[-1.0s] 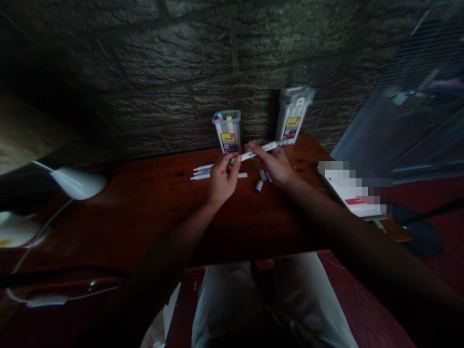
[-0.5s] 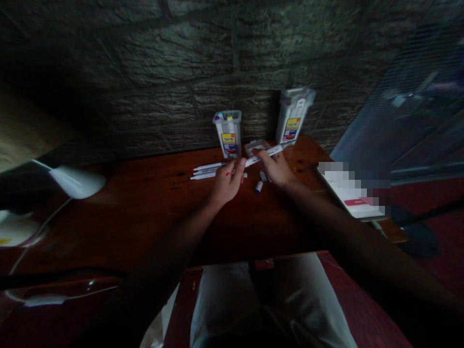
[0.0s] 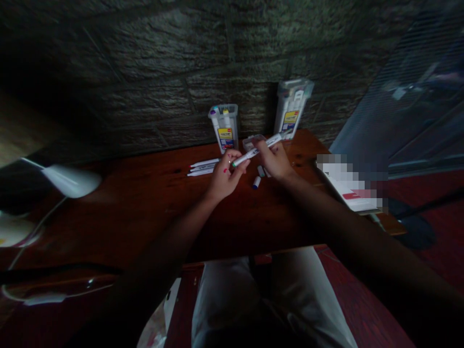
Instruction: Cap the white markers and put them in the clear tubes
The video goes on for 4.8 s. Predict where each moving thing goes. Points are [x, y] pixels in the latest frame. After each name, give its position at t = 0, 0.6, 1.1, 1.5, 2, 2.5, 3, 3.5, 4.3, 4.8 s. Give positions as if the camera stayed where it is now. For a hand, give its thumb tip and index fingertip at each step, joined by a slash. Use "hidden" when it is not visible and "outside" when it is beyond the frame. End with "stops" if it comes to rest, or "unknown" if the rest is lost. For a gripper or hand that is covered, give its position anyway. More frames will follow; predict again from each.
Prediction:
white marker with green end: [257, 151] [252, 154] [255, 153] [262, 147] [248, 159] [244, 161] [242, 160] stops
left hand: [248, 163]/[244, 161] [246, 164]/[246, 155] [249, 165]/[248, 158] [257, 170]/[252, 150] [264, 194]/[252, 145] [265, 189]/[254, 150] [264, 193]/[248, 142] [262, 186]/[248, 149] [263, 190]/[250, 157] [262, 184]/[250, 153]
right hand: [252, 140]/[259, 154] [244, 143]/[253, 158] [239, 149]/[245, 164] [248, 138]/[255, 157] [239, 162]/[247, 174] [239, 156]/[240, 167] [236, 161]/[241, 172] [235, 152]/[236, 169] [231, 159]/[240, 174] [233, 155]/[239, 172]

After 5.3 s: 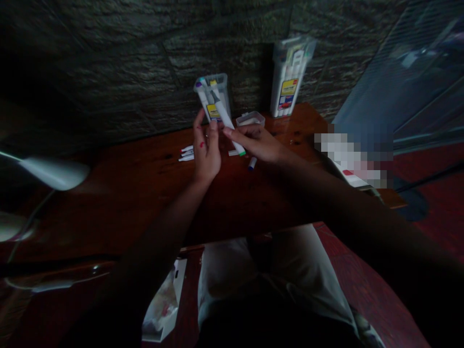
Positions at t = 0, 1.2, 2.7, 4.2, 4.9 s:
white marker with green end: [228, 126] [214, 133] [213, 134] [221, 128] [221, 129]
left hand: [213, 125]/[215, 111] [191, 118]/[214, 131] [189, 117]/[217, 132] [204, 113]/[221, 126] [211, 115]/[212, 132]
right hand: [225, 131]/[236, 150] [225, 146]/[231, 140] [227, 136]/[229, 147] [225, 136]/[227, 133] [228, 137]/[227, 134]

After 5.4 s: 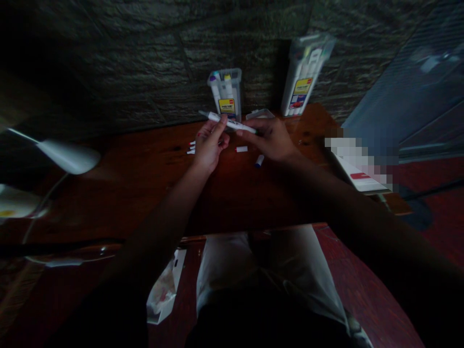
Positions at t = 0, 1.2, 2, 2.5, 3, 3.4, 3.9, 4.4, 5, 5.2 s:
white marker with green end: [232, 124] [247, 123] [250, 120] [244, 121] [240, 129] [231, 127] stops
left hand: [229, 113]/[228, 120] [232, 120]/[244, 132] [238, 121]/[244, 133] [240, 124]/[238, 137] [236, 117]/[235, 133] [219, 113]/[226, 128] [220, 112]/[226, 128] [223, 117]/[229, 125] [220, 116]/[228, 125] [218, 119]/[226, 126]
right hand: [237, 133]/[235, 129] [242, 118]/[242, 133] [245, 110]/[251, 134] [243, 116]/[241, 128] [232, 138]/[235, 126] [234, 137]/[239, 129] [236, 130]/[237, 127] [241, 123]/[239, 132] [233, 134]/[234, 134] [235, 129]/[235, 135]

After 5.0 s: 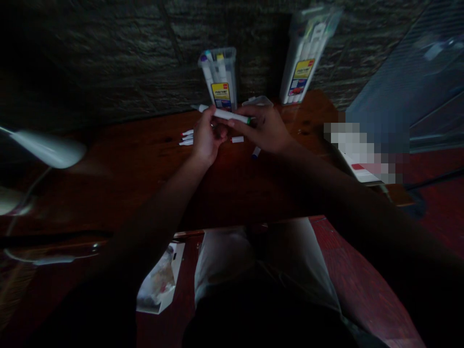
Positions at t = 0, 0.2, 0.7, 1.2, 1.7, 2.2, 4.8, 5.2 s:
white marker with green end: [225, 115] [225, 116] [223, 113] [230, 116] [233, 115] [239, 112] [253, 114] [256, 111]
left hand: [213, 103]/[221, 113] [211, 106]/[220, 114] [218, 105]/[226, 116] [232, 111]/[235, 121] [221, 99]/[228, 121] [227, 104]/[235, 121] [245, 125]/[246, 128] [248, 123]/[247, 131]
right hand: [227, 122]/[228, 123] [229, 116]/[230, 125] [232, 111]/[237, 127] [231, 112]/[238, 130] [229, 117]/[229, 123] unknown

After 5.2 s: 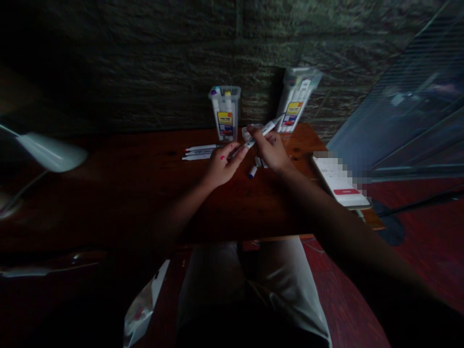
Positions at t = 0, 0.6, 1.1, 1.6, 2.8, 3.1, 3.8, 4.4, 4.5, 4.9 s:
white marker with green end: [254, 138] [254, 145] [254, 144] [255, 153] [255, 154] [256, 156] [254, 156] [251, 142] [251, 137] [253, 136]
left hand: [248, 148]/[246, 153] [262, 175]/[250, 156] [261, 172]/[257, 146] [261, 188]/[261, 154] [262, 190]/[264, 155] [263, 191]/[265, 156] [265, 186]/[265, 168] [251, 155]/[250, 137] [247, 150]/[246, 142] [246, 147]/[247, 161]
right hand: [247, 122]/[251, 142] [244, 127]/[250, 146] [256, 116]/[253, 144] [244, 129]/[251, 148] [247, 124]/[253, 149] [244, 128]/[254, 150] [239, 133]/[252, 148] [260, 115]/[264, 138] [260, 115]/[263, 137] [264, 114]/[264, 128]

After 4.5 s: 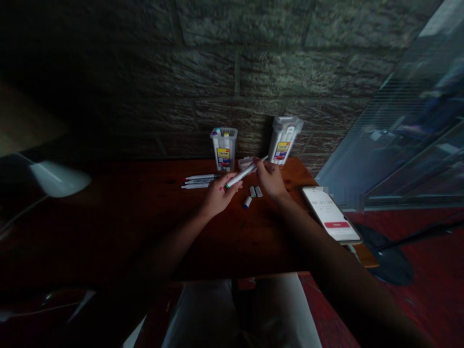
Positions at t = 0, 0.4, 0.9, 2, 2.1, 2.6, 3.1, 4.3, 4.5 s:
white marker with green end: [246, 172] [248, 172] [255, 169] [245, 169] [245, 170] [253, 162] [254, 160] [248, 166] [245, 169]
left hand: [242, 183]/[241, 175] [242, 181]/[242, 192] [242, 181]/[244, 189] [240, 181]/[237, 184] [240, 181]/[237, 184] [232, 173]/[232, 170] [221, 165]/[228, 168] [240, 181]/[241, 180] [243, 185]/[241, 172]
right hand: [254, 155]/[257, 172] [257, 154]/[257, 165] [255, 161]/[256, 167] [237, 174]/[240, 179] [236, 174]/[240, 181] [244, 163]/[245, 165] [250, 156]/[245, 161] [247, 156]/[242, 171] [242, 161]/[240, 169]

